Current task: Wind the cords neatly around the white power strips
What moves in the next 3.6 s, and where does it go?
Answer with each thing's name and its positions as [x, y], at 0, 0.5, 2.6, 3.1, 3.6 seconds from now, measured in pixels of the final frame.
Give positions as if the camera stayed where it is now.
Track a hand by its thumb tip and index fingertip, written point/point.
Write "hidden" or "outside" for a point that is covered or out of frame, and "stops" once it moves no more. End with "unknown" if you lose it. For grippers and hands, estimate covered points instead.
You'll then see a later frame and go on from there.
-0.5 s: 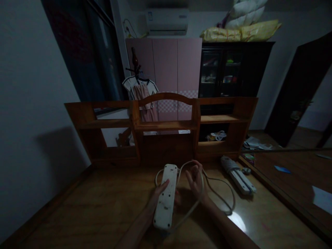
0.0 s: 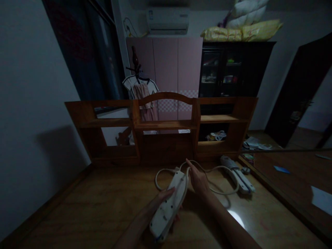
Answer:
white power strip with cord: [169, 204] [171, 206] [167, 199] [167, 198] [159, 189]
left hand: [173, 187]/[181, 200] [174, 193]/[180, 195] [172, 184]/[178, 188] [171, 184]/[177, 188] [166, 177]/[164, 175]
right hand: [190, 171]/[187, 160] [189, 177]/[184, 167] unknown

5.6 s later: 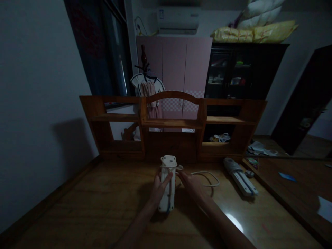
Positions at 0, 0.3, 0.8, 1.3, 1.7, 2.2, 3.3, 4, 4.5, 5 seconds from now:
white power strip with cord: [167, 183] [168, 183] [163, 180] [162, 171] [168, 174] [177, 188] [168, 180] [170, 186] [167, 183] [156, 169]
left hand: [171, 174]/[168, 169] [172, 173]/[165, 166] [167, 169]/[160, 164] [165, 172]/[159, 161] [168, 177]/[168, 163] [177, 191]/[185, 182] [173, 174]/[167, 166] [174, 175]/[175, 175] [171, 173]/[169, 170] [160, 161]/[155, 155]
right hand: [181, 177]/[179, 176] [186, 178]/[181, 171] [183, 175]/[185, 175] [184, 179]/[187, 182] [182, 185]/[182, 185] [190, 178]/[196, 176] [184, 171]/[186, 173] [185, 173]/[190, 170] [185, 173]/[185, 173] [190, 158]/[189, 160]

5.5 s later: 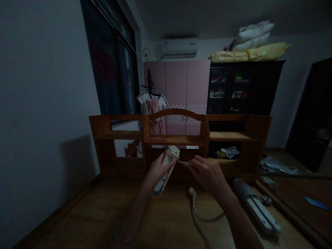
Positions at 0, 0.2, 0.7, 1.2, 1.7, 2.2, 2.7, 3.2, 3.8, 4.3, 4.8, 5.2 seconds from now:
white power strip with cord: [166, 169] [173, 169] [190, 186] [189, 190] [169, 166] [166, 161] [174, 160] [180, 165] [160, 154] [174, 179] [193, 190] [186, 168]
left hand: [173, 161]/[170, 155] [181, 167]/[176, 161] [192, 197]/[195, 180] [194, 204]/[196, 191] [174, 158]/[174, 158] [170, 155]/[168, 153] [181, 162]/[171, 153] [185, 171]/[175, 157] [166, 158]/[155, 149] [178, 192]/[184, 172] [198, 207]/[195, 184] [191, 178]/[185, 154]
right hand: [187, 165]/[191, 169] [188, 170]/[192, 173] [198, 172]/[201, 174] [195, 171]/[199, 179] [190, 164]/[189, 167] [195, 162]/[194, 164] [191, 168]/[190, 171] [192, 171]/[190, 173] [194, 162]/[194, 162] [202, 158]/[196, 152] [200, 160]/[197, 161] [196, 165]/[193, 168]

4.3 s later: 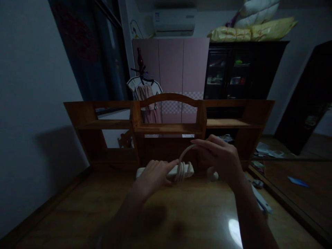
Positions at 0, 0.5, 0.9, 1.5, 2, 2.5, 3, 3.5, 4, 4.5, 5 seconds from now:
white power strip with cord: [167, 172] [188, 183] [180, 159] [163, 154] [164, 156] [166, 156] [174, 158] [176, 157] [178, 157] [171, 151] [177, 149]
left hand: [172, 184]/[179, 163] [194, 204]/[191, 177] [186, 171]/[180, 143] [174, 151]/[169, 146] [168, 145]/[171, 153] [174, 147]/[173, 149] [183, 156]/[177, 150] [185, 161]/[180, 149] [186, 164]/[188, 159] [180, 154]/[177, 152] [183, 159]/[172, 147]
right hand: [199, 149]/[193, 142] [197, 150]/[193, 151] [192, 155]/[189, 159] [189, 151]/[186, 150] [188, 160]/[187, 162] [186, 151]/[189, 153] [191, 150]/[193, 154] [194, 149]/[196, 152] [207, 145]/[206, 146] [200, 148]/[199, 151] [192, 156]/[194, 160]

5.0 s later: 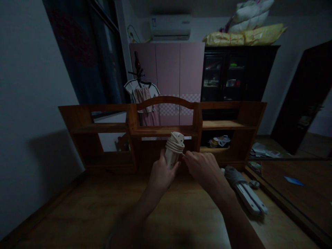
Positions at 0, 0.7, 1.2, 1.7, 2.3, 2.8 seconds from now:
white power strip with cord: [172, 152] [172, 154] [158, 146] [170, 168] [190, 194] [190, 191]
left hand: [179, 161]/[168, 150] [171, 161]/[165, 152] [164, 153]/[155, 147] unknown
right hand: [187, 158]/[189, 162] [179, 166]/[179, 168] [174, 171]/[161, 164] [173, 164]/[175, 166] [189, 173]/[195, 176] [187, 172]/[195, 178]

